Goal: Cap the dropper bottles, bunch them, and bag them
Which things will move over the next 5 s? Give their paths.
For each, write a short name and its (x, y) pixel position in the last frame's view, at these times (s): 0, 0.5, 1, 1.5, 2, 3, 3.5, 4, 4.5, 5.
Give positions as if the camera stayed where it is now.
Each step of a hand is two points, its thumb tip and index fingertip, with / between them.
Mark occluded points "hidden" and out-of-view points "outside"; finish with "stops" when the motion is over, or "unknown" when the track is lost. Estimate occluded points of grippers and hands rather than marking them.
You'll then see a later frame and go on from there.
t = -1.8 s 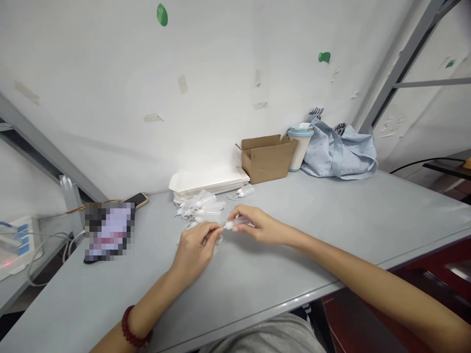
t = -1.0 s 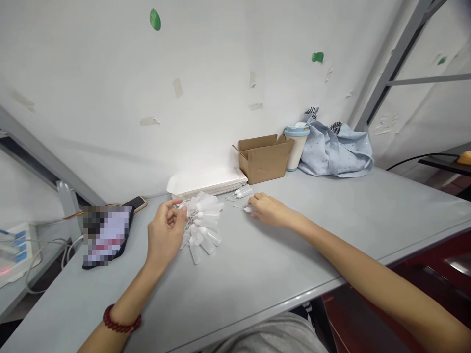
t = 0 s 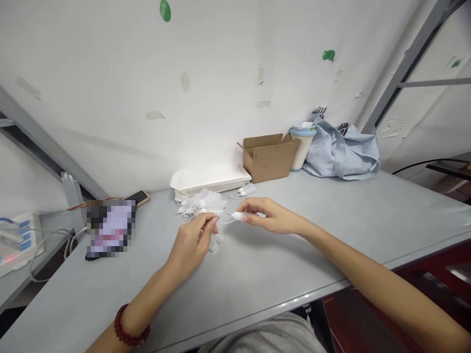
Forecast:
small clear dropper bottle: (244, 216) (242, 220) (242, 222) (240, 227) (238, 230) (229, 220) stops
small clear dropper bottle: (248, 190) (248, 190) (248, 190) (248, 190) (248, 190) (248, 193) (254, 204) (250, 205) (246, 221) (246, 222)
left hand: (215, 221)/(219, 227) (221, 225)/(226, 229) (222, 229)/(227, 235) (225, 235)/(229, 243) (226, 235)/(228, 245) (212, 223)/(214, 227) (212, 224)/(214, 228) (219, 224)/(221, 226) (221, 220)/(221, 233) (225, 226)/(226, 239)
right hand: (242, 218)/(238, 219) (242, 220)/(235, 222) (241, 223)/(235, 224) (239, 229)/(233, 231) (237, 231)/(232, 233) (254, 200)/(243, 192) (253, 201)/(250, 201) (244, 208)/(244, 208) (236, 231)/(236, 224) (235, 233)/(236, 224)

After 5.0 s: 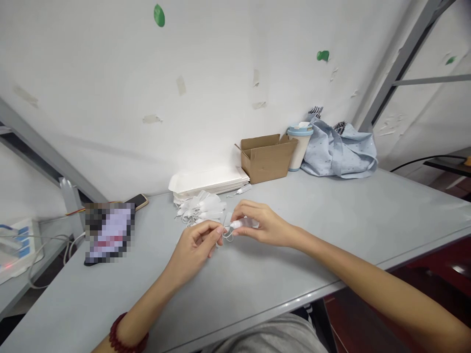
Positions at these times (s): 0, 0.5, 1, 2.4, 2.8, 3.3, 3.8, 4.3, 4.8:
small clear dropper bottle: (244, 224) (241, 229) (236, 234) (240, 234) stops
small clear dropper bottle: (244, 188) (244, 188) (244, 188) (244, 188) (246, 194) (247, 199) (239, 212) (239, 217) (238, 220)
left hand: (224, 228)/(225, 241) (226, 232)/(227, 246) (227, 239)/(230, 250) (216, 230)/(216, 233) (213, 228)/(214, 233) (213, 229)/(216, 233) (216, 226)/(217, 216) (216, 225)/(220, 227) (219, 227)/(224, 231)
right hand: (233, 235)/(234, 226) (235, 236)/(231, 232) (236, 238)/(232, 239) (245, 206)/(244, 185) (249, 198)/(245, 190) (248, 200)/(244, 199) (241, 205)/(240, 217) (238, 209)/(241, 222) (237, 212)/(238, 224)

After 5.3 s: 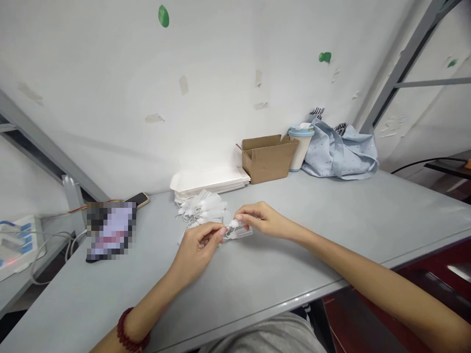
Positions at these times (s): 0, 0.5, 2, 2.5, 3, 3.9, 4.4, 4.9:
left hand: (225, 230)/(227, 237) (227, 238)/(229, 248) (222, 233)/(226, 247) (227, 234)/(229, 231) (225, 230)/(228, 238) (215, 230)/(220, 225) (222, 232)/(224, 229) (223, 232)/(225, 228)
right hand: (237, 217)/(236, 227) (237, 227)/(237, 236) (234, 224)/(230, 232) (236, 218)/(232, 225) (237, 222)/(231, 226) (237, 199)/(235, 196) (229, 179)/(229, 182) (224, 181)/(228, 183)

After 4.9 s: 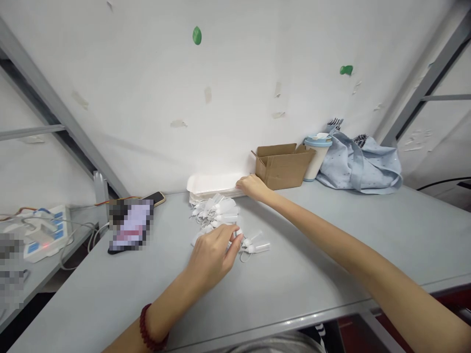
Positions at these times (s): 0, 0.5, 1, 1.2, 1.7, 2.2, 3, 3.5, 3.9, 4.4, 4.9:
small clear dropper bottle: (253, 238) (253, 238) (253, 238) (253, 238) (253, 238) (253, 238) (253, 238) (253, 238) (253, 238) (252, 243) (243, 225)
white bubble mailer: (222, 182) (221, 182) (221, 181) (224, 193) (238, 190) (282, 217) (280, 222) (272, 228) (289, 205) (291, 206) (289, 211)
left hand: (238, 237)/(240, 232) (238, 238)/(241, 234) (220, 210)/(232, 221) (186, 196)/(209, 206) (201, 207)/(200, 205) (241, 226)/(245, 240) (233, 225)/(238, 230) (239, 236)/(229, 246) (243, 238)/(242, 240) (242, 242)/(243, 249) (232, 228)/(231, 231)
right hand: (238, 186)/(240, 188) (239, 187)/(239, 190) (244, 183)/(240, 186) (256, 201)/(247, 203) (264, 208)/(255, 204) (257, 241)/(245, 202) (258, 244)/(239, 218) (257, 247)/(235, 223) (266, 212)/(257, 195) (268, 216)/(259, 199) (263, 223)/(254, 207)

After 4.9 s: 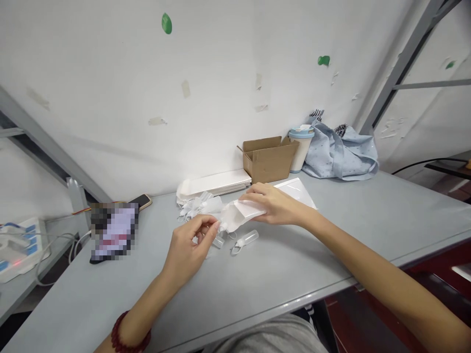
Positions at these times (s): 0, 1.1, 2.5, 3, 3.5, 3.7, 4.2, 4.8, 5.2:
small clear dropper bottle: hidden (212, 227) (216, 228) (208, 214) (214, 212) hidden hidden hidden hidden
white bubble mailer: (268, 204) (265, 197) (268, 199) (266, 203) (261, 209) (263, 211) (263, 215) (252, 216) (252, 213)
left hand: (217, 225)/(217, 229) (233, 246)/(234, 255) (216, 238)/(226, 226) (205, 223)/(203, 214) (208, 217)/(204, 214) (214, 221)/(218, 222) (221, 221)/(237, 225) (219, 223)/(222, 206) (229, 236)/(208, 199)
right hand: (250, 218)/(240, 202) (249, 205)/(245, 186) (249, 205)/(244, 190) (246, 213)/(240, 197) (242, 221)/(234, 204) (241, 223)/(234, 206) (239, 228)/(231, 216) (241, 220)/(226, 208) (249, 218)/(229, 211)

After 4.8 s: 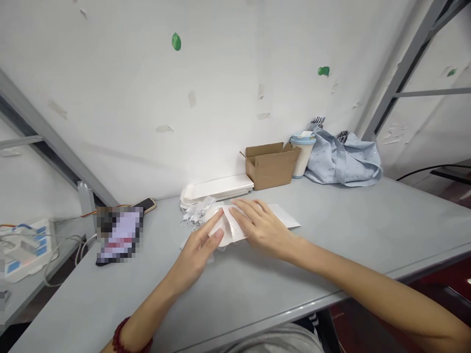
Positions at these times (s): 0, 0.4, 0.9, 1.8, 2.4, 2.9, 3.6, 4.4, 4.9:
white bubble mailer: (255, 222) (255, 219) (264, 223) (283, 225) (277, 197) (274, 200) (292, 194) stops
white bubble mailer: (217, 186) (217, 186) (217, 186) (217, 186) (217, 186) (220, 186) (223, 189) (238, 213) (257, 222)
left hand: (222, 228)/(225, 211) (232, 241)/(211, 204) (226, 243)/(229, 212) (245, 234)/(238, 249) unknown
right hand: (243, 225)/(229, 213) (251, 223)/(232, 216) (244, 233)/(234, 237) (243, 218)/(245, 211) (269, 213)/(261, 198) (259, 214)/(256, 202) (255, 201)/(248, 186) (253, 221)/(235, 195) (245, 245)/(229, 209)

